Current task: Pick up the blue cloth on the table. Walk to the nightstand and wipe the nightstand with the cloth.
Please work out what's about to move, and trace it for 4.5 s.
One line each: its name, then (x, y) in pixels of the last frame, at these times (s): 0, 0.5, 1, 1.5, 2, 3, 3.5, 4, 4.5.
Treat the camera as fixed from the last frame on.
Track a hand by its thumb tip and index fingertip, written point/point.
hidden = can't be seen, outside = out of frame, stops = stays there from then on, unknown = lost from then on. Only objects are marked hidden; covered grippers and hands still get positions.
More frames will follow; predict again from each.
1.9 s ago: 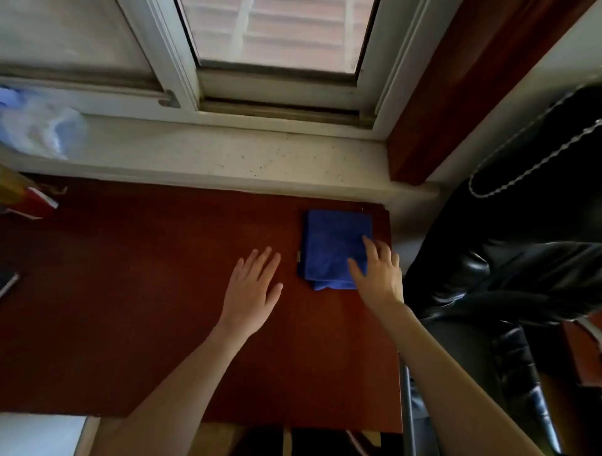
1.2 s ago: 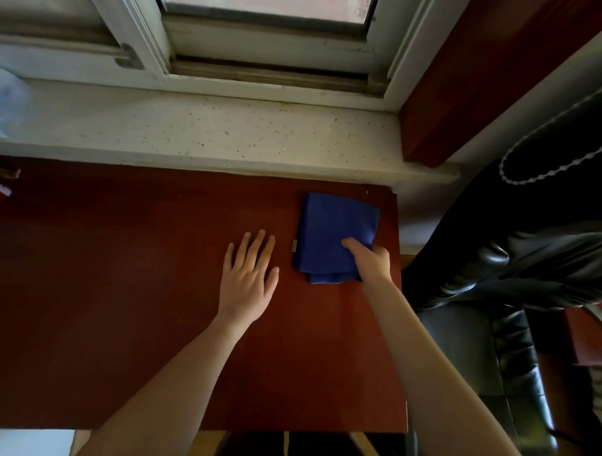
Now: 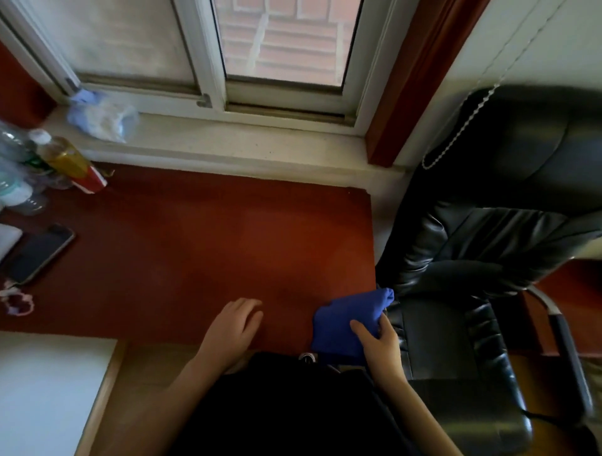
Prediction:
folded blue cloth: (344, 322) (349, 391) outside outside outside outside outside outside outside
left hand: (262, 309)/(262, 301) (273, 289)/(284, 283) outside/(300, 450) outside outside outside outside outside (538, 314)/(518, 313)
right hand: (353, 322)/(360, 309) (364, 397)/(380, 393) outside outside outside outside outside outside outside

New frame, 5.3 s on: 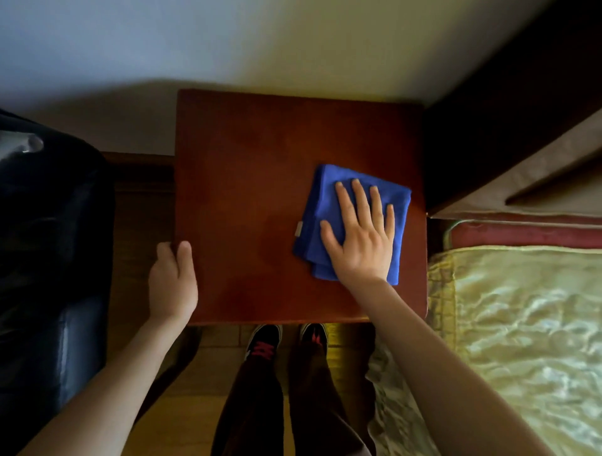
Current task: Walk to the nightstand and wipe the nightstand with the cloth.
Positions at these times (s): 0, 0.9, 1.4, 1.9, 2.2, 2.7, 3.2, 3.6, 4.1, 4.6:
folded blue cloth: (352, 224) (390, 153) (337, 253) (315, 275) (307, 220) (287, 288) (197, 130) (274, 151) (215, 148) (244, 292)
left hand: (182, 244)/(185, 253) (182, 242)/(185, 252) (186, 240)/(191, 248) (185, 240)/(189, 243) (186, 241)/(189, 242) (180, 241)/(186, 241) (183, 244)/(189, 245) (182, 242)/(189, 248) stops
right hand: (326, 221)/(345, 187) (367, 152)/(381, 117) (306, 263)/(309, 220) (286, 290)/(289, 246) (279, 230)/(278, 188) (262, 310)/(255, 267) (165, 150)/(158, 112) (250, 166)/(247, 123) (188, 163)/(185, 119) (213, 304)/(217, 259)

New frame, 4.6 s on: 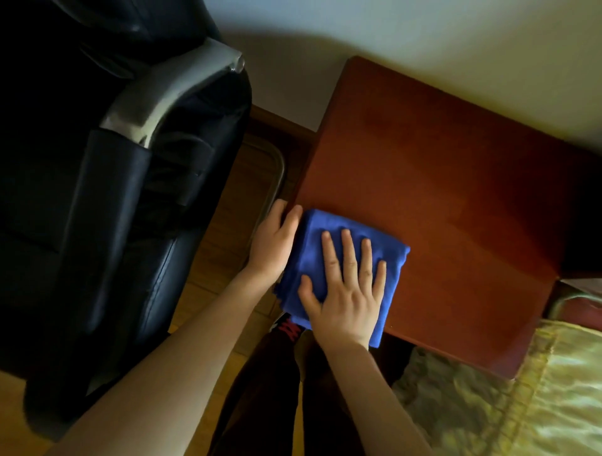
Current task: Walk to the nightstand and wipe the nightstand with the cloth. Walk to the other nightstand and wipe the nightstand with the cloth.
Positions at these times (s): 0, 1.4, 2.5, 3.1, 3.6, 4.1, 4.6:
folded blue cloth: (342, 276) (399, 280) hidden hidden hidden hidden hidden
right hand: (307, 275)/(328, 235) (430, 263)/(469, 234) unknown

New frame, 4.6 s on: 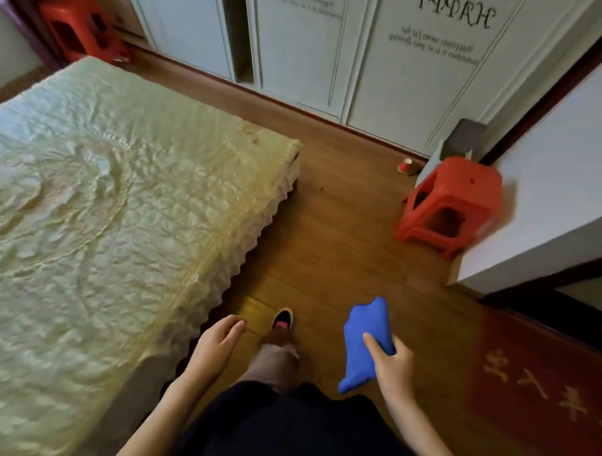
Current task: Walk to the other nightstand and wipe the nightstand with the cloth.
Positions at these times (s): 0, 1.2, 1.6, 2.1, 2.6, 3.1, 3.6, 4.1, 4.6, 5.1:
folded blue cloth: (363, 338) (357, 66) (310, 13) outside outside outside outside outside outside outside
left hand: (244, 323)/(250, 325) (279, 66)/(284, 69) (263, 46)/(267, 51) outside outside outside outside outside outside outside
right hand: (365, 336)/(370, 340) (358, 66)/(362, 67) (311, 14)/(314, 10) outside outside outside outside outside outside outside

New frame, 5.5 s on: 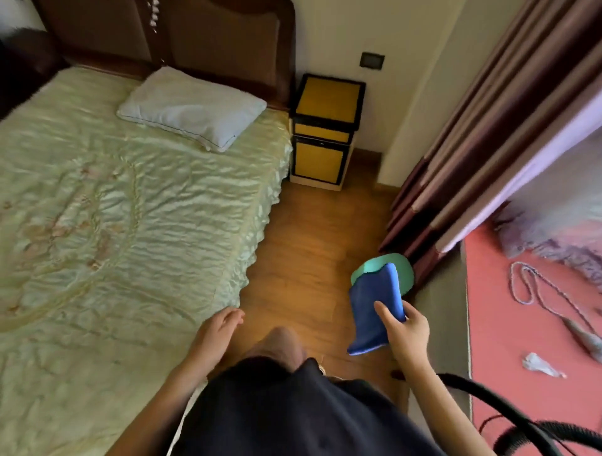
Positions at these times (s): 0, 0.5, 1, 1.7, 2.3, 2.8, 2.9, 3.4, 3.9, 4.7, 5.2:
folded blue cloth: (373, 307) (378, 184) (378, 112) (339, 59) (335, 102) (336, 101) (339, 93) (341, 112) (344, 99) (327, 100) (316, 87)
left hand: (241, 311)/(248, 319) (272, 178)/(276, 183) (294, 100)/(296, 107) (296, 65)/(297, 72) (296, 97)/(295, 104) stops
right hand: (378, 306)/(387, 320) (380, 183)/(391, 192) (380, 111)/(384, 115) (338, 54)/(341, 65) (343, 101)/(343, 103) (329, 101)/(335, 96) (332, 92)/(338, 87) (334, 110)/(342, 109) (335, 98)/(343, 92) (317, 101)/(323, 94) (304, 84)/(310, 78)

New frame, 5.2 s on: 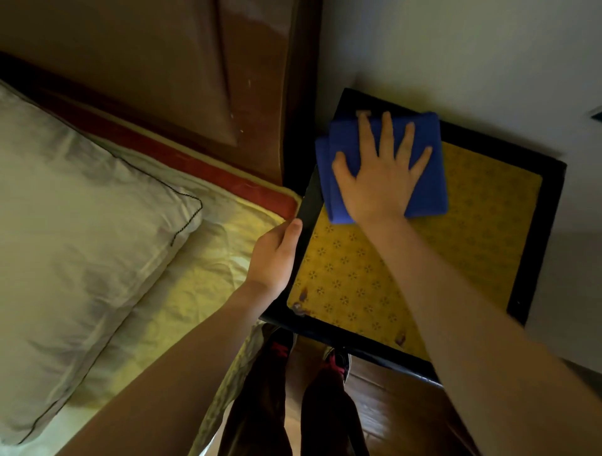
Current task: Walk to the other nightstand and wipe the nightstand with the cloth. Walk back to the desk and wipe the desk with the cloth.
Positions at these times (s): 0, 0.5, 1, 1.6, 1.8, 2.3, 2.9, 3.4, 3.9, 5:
folded blue cloth: (384, 167) (372, 302) (383, 142) (368, 262) (382, 158) (428, 274) (415, 317) (424, 329) hidden hidden
left hand: (297, 218)/(307, 236) (293, 217)/(309, 230) (293, 219)/(298, 236) (292, 221)/(305, 239) (293, 218)/(296, 243) (298, 220)/(311, 229) (299, 236)/(308, 239) (278, 291)/(281, 275) unknown
right hand: (341, 155)/(368, 120) (327, 298)/(353, 256) (345, 125)/(373, 95) (327, 241)/(360, 208) (344, 139)/(376, 108) (387, 257)/(420, 224) (438, 325)/(485, 303) (450, 354)/(459, 339) unknown

